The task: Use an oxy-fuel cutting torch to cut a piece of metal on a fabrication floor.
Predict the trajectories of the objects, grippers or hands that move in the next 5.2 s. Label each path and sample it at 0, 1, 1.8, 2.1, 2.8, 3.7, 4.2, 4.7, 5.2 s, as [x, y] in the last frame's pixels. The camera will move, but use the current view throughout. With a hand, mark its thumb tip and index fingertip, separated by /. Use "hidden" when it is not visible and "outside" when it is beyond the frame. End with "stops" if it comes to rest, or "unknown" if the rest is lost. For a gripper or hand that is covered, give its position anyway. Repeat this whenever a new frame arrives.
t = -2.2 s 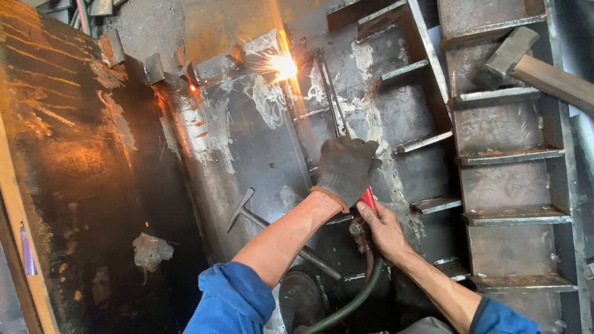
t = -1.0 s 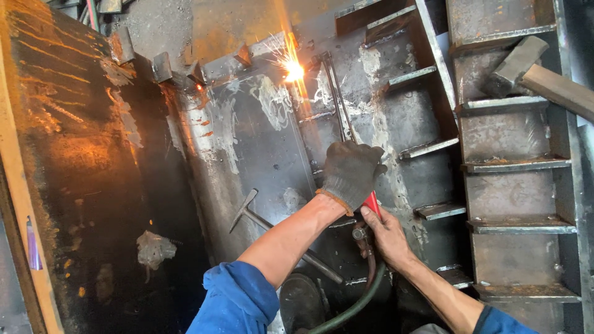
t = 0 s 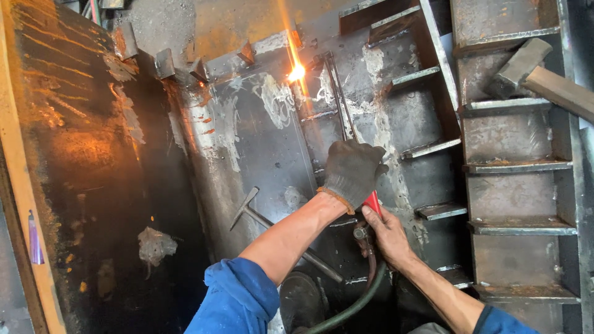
oxy-fuel cutting torch with red handle: [351, 140] [360, 162] [355, 140] stops
left hand: [385, 169]/[373, 162] [395, 169]/[387, 152] [389, 167]/[380, 160] stops
right hand: [366, 210]/[358, 207] [371, 213]/[368, 214] [368, 209]/[359, 209] [370, 208]/[361, 214] [371, 209]/[361, 212] [368, 209]/[360, 209] [369, 212]/[360, 212] [369, 210]/[361, 207] [369, 210]/[362, 205]

